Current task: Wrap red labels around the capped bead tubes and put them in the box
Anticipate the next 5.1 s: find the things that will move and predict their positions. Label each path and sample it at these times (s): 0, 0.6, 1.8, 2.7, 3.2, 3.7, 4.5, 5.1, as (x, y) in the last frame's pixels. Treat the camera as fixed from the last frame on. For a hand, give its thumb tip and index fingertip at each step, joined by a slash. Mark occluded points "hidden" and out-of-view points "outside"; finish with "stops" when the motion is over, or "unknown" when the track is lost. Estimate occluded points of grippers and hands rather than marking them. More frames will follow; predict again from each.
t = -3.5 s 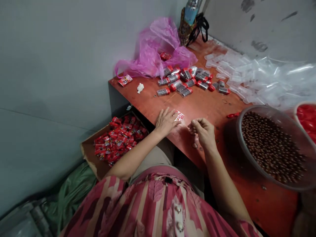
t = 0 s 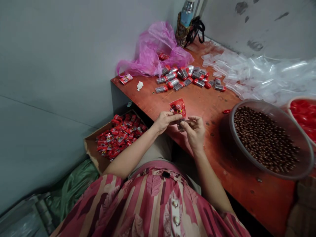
red printed label sleeve: (178, 109) (180, 115) (173, 111) (171, 112) (172, 116) (135, 117) hidden hidden
red-capped bead tube: (181, 122) (179, 125) (176, 122) (174, 121) (173, 123) (137, 120) hidden hidden
left hand: (182, 116)/(182, 118) (185, 121)/(176, 127) (180, 116)/(179, 119) (175, 116)/(174, 120) (177, 122)/(181, 124) (137, 121)/(149, 120) (173, 111)/(175, 109) (175, 113)/(177, 109)
right hand: (182, 123)/(189, 120) (187, 119)/(191, 114) (179, 128)/(180, 126) (178, 127)/(180, 126) (178, 128)/(180, 127) (171, 125)/(174, 124) (181, 115)/(182, 118) (181, 108)/(184, 106)

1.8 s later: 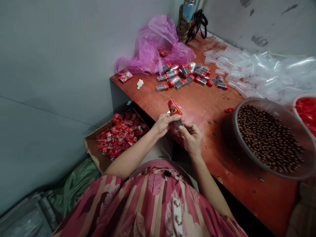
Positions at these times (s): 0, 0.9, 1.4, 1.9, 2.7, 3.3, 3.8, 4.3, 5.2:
red printed label sleeve: (174, 110) (173, 111) (174, 115) (136, 116) hidden hidden hidden hidden hidden
red-capped bead tube: (178, 121) (176, 121) (175, 123) (137, 119) hidden hidden hidden hidden hidden
red printed label sleeve: hidden hidden hidden (174, 111) (176, 110) (178, 109) (158, 112) (142, 107) (171, 106)
red-capped bead tube: (162, 87) (162, 87) (162, 87) (162, 87) (162, 87) (162, 87) (162, 87) (162, 89) (174, 117)
left hand: (182, 116)/(181, 119) (177, 115)/(176, 119) (179, 121)/(183, 124) (137, 121)/(149, 119) (175, 110)/(176, 107) (176, 112)/(178, 107) (160, 111)/(157, 117) (144, 103)/(145, 107) (175, 110)/(175, 113)
right hand: (181, 127)/(182, 125) (180, 127)/(181, 126) (180, 127)/(182, 127) (173, 125)/(176, 123) (183, 114)/(183, 117) (183, 107)/(185, 105) (161, 87)/(168, 94) (157, 89)/(161, 89) unknown

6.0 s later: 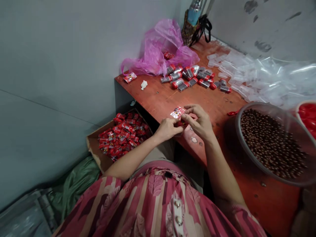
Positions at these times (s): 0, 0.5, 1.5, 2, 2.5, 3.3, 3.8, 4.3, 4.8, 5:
red printed label sleeve: (180, 121) (173, 109) hidden hidden hidden hidden hidden hidden hidden hidden
red printed label sleeve: hidden hidden (177, 113) (179, 111) (179, 114) (158, 108) (150, 103) (165, 105) (175, 106) (176, 107)
red-capped bead tube: hidden hidden hidden hidden hidden hidden (177, 91) (175, 115) (181, 118) (181, 117)
left hand: (184, 127)/(177, 130) (175, 114)/(175, 118) (150, 117)/(158, 116) (177, 113)/(180, 111) (176, 111)/(178, 112) (161, 107)/(160, 113) (151, 101)/(152, 105) (167, 103)/(167, 107) (180, 110)/(177, 115) (182, 113)/(180, 117)
right hand: (183, 115)/(186, 113) (180, 125)/(181, 122) (185, 118)/(186, 119) (188, 117)/(189, 120) (183, 110)/(186, 106) (178, 81)/(180, 80) (174, 95)/(178, 98) (175, 119)/(175, 122) (180, 120)/(179, 124) (180, 121)/(180, 125)

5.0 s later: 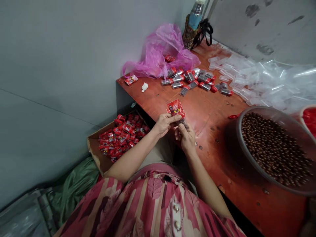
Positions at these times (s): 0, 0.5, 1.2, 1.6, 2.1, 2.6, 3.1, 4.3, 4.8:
red printed label sleeve: (176, 110) (178, 111) (173, 113) (176, 115) (165, 117) (148, 122) hidden hidden hidden
red-capped bead tube: (181, 120) (182, 120) (177, 123) (178, 122) (168, 122) (151, 124) hidden hidden hidden
red printed label sleeve: hidden hidden hidden hidden hidden (173, 115) (175, 113) (162, 112) (158, 108)
red-capped bead tube: (185, 90) (185, 90) (185, 90) (185, 90) (185, 90) (185, 90) (185, 90) (184, 89) (172, 114)
left hand: (182, 116)/(180, 120) (182, 119)/(184, 121) (180, 118)/(180, 121) (182, 122)/(184, 125) (172, 126)/(172, 129) (150, 126)/(157, 125) (173, 114)/(173, 109) (165, 112)/(165, 116) (160, 106)/(159, 109)
right hand: (180, 124)/(179, 128) (180, 126)/(179, 130) (176, 127)/(178, 130) (180, 128)/(177, 131) (171, 127)/(173, 131) (162, 131)/(165, 131) (181, 125)/(181, 130) (182, 87)/(187, 92) (174, 120)/(177, 118)

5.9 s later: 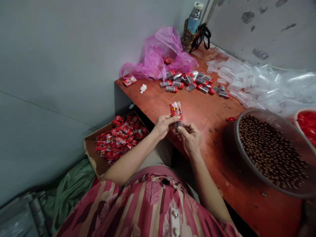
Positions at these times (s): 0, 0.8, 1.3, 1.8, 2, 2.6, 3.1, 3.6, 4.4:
red printed label sleeve: (176, 111) (177, 115) (170, 117) (171, 118) (165, 118) (166, 122) hidden hidden hidden
red-capped bead tube: (179, 121) (178, 124) (173, 127) (174, 126) (170, 127) (169, 128) hidden hidden hidden
left hand: (180, 117)/(180, 120) (181, 122)/(180, 124) (178, 121)/(181, 125) (173, 124)/(175, 128) (170, 122)/(172, 125) (171, 125)/(174, 128) (161, 130)/(162, 128) (174, 116)/(178, 114) (169, 115)/(169, 117)
right hand: (179, 127)/(181, 127) (180, 129)/(183, 129) (175, 131)/(177, 130) (176, 129)/(178, 129) (173, 131)/(175, 130) (172, 134)/(175, 130) (178, 127)/(179, 126) (183, 121)/(183, 120) (176, 113)/(181, 109)

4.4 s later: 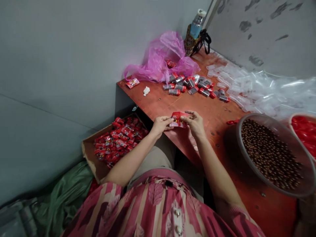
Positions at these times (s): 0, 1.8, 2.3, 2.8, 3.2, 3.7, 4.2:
red printed label sleeve: (178, 120) (155, 113) (146, 112) (158, 112) (168, 112) (172, 112) (176, 114)
red-capped bead tube: (174, 92) (173, 91) (171, 94) (166, 120) (175, 121) (178, 122) (181, 125)
left hand: (175, 119)/(174, 120) (157, 112)/(157, 117) (146, 110)/(148, 113) (161, 111)/(161, 115) (174, 117)/(173, 119) (178, 118)/(179, 119) (182, 121)/(181, 124)
right hand: (181, 116)/(185, 112) (170, 86)/(179, 89) (169, 98)/(170, 97) (167, 126)/(167, 125) (174, 127)/(173, 126) (178, 129)/(176, 129) (180, 130)/(177, 129)

